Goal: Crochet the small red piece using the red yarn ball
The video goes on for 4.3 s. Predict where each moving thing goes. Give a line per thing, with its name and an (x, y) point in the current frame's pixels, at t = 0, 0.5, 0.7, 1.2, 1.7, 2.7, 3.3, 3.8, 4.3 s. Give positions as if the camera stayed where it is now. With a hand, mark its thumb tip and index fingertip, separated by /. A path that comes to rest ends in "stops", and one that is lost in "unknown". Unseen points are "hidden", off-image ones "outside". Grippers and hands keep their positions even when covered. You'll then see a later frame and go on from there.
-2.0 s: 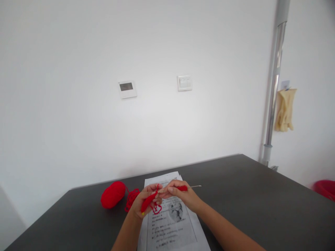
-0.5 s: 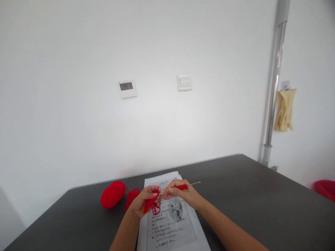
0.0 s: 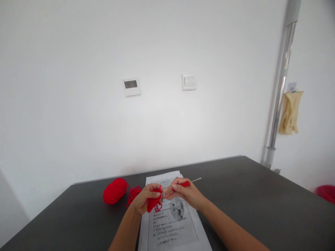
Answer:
small red crocheted piece: (153, 201) (158, 201) (159, 201) (162, 198) (161, 197) (165, 195) (166, 196) (165, 197) (165, 199)
red-handled crochet hook: (184, 185) (184, 187) (181, 195) (182, 195) (181, 193) (185, 184) (184, 185) (186, 182) (189, 181)
left hand: (160, 195)/(162, 191) (164, 191)/(162, 188) (165, 191)/(165, 188) (169, 191)/(169, 186) (168, 189)/(169, 181) (168, 187)/(167, 180) (169, 187)/(169, 180) (168, 187)/(168, 181) (169, 190)/(170, 184)
right hand: (173, 186)/(172, 191) (171, 183)/(168, 188) (169, 195)/(166, 193) (171, 191)/(166, 192) (170, 190)/(166, 191) (172, 183)/(171, 183) (173, 183)/(172, 183) (175, 181)/(174, 183) (178, 182)/(177, 184)

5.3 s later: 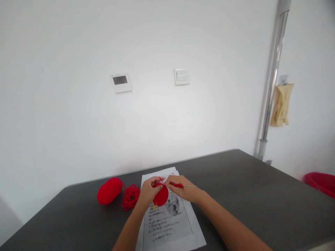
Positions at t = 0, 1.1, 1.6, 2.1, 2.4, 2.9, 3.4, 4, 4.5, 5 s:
small red crocheted piece: (161, 195) (162, 193) (162, 193) (159, 192) (159, 193) (156, 196) (154, 200) (157, 196) (158, 192) (161, 193)
red-handled crochet hook: (178, 185) (171, 194) (173, 191) (174, 187) (177, 182) (179, 178) (174, 194) (175, 188) stops
left hand: (163, 187)/(165, 179) (165, 182)/(165, 179) (164, 183)/(164, 177) (161, 184)/(162, 179) (162, 186)/(162, 184) (160, 187)/(159, 186) (159, 190)/(160, 190) (162, 187)/(164, 180) (164, 185)/(163, 176) (164, 183)/(165, 178)
right hand: (169, 186)/(167, 190) (165, 188)/(161, 188) (166, 186)/(164, 188) (167, 187)/(166, 189) (168, 185)/(169, 187) (166, 178)/(167, 184) (163, 194)/(159, 193) (164, 186)/(162, 187) (164, 184)/(163, 186) (167, 182)/(165, 184)

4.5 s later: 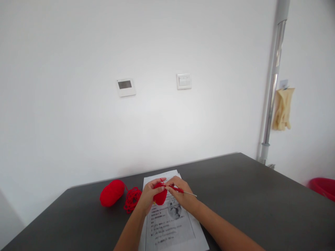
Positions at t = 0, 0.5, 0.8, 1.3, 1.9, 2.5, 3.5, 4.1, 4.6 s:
small red crocheted piece: (160, 195) (164, 196) (166, 194) (165, 195) (157, 201) (156, 198) (153, 198) (150, 199) (149, 200)
red-handled crochet hook: (178, 190) (179, 191) (178, 189) (173, 198) (177, 192) (177, 196) (178, 188) stops
left hand: (166, 188)/(166, 179) (166, 186)/(168, 180) (167, 185)/(165, 177) (169, 184)/(170, 177) (162, 194)/(167, 183) (163, 188)/(165, 178) (160, 186)/(161, 180) (159, 190)/(160, 186) (158, 193)/(160, 189)

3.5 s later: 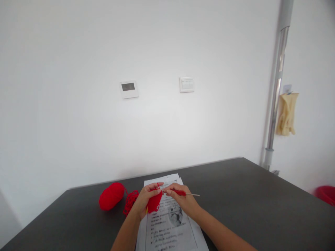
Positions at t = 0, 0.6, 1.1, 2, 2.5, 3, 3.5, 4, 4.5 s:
small red crocheted piece: (154, 202) (151, 204) (150, 205) (153, 206) (156, 205) (159, 204) (160, 205) (159, 204) (158, 211)
left hand: (162, 190)/(163, 183) (160, 194)/(161, 190) (159, 197)/(161, 194) (160, 198)/(160, 195) (162, 193)/(162, 193) (166, 194)/(167, 186) (166, 192)/(166, 187) (165, 193)/(165, 187) (164, 203)/(166, 194)
right hand: (167, 189)/(164, 193) (165, 193)/(162, 197) (167, 197)/(164, 199) (170, 188)/(170, 193) (167, 195)/(164, 196) (167, 196)/(163, 196) (168, 194)/(164, 194) (168, 191)/(165, 193) (170, 194)/(169, 196)

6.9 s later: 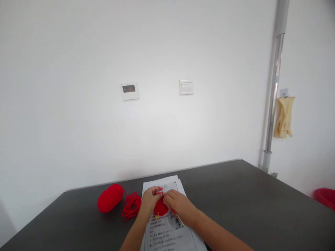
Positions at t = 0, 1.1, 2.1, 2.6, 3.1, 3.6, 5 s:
red-handled crochet hook: hidden (171, 208) (176, 205) (179, 197) (181, 193) (186, 185) (184, 187)
left hand: (163, 188)/(163, 185) (168, 191)/(167, 186) (163, 196)/(166, 185) (163, 198)/(166, 188) (167, 197)/(166, 190) (166, 194)/(166, 187) (164, 198)/(166, 190)

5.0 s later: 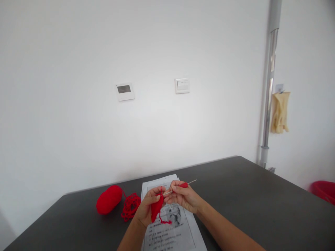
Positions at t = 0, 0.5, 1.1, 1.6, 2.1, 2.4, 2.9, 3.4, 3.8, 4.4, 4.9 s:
small red crocheted piece: (157, 207) (156, 202) (161, 203) (161, 204) (160, 207) (160, 208) (165, 204) (162, 205) (161, 209) (153, 212) (152, 208)
red-handled crochet hook: (182, 186) (179, 196) (178, 198) (178, 192) (177, 195) (178, 198) (175, 201) (172, 207) (173, 205) (177, 194) (176, 199)
left hand: (162, 198)/(164, 190) (161, 191)/(162, 189) (164, 194)/(165, 191) (163, 194)/(166, 181) (165, 195)/(165, 179) (165, 195)/(163, 176) (168, 190)/(159, 175) (166, 191)/(164, 179) (164, 197)/(166, 183) (161, 203)/(167, 189) (159, 198)/(166, 188)
right hand: (172, 186)/(173, 191) (166, 194)/(164, 195) (166, 195)/(163, 198) (166, 190)/(164, 193) (165, 194)/(164, 195) (166, 195)/(163, 197) (166, 194)/(162, 195) (164, 197)/(160, 196) (164, 197)/(161, 198) (164, 194)/(160, 199) (164, 201)/(160, 200)

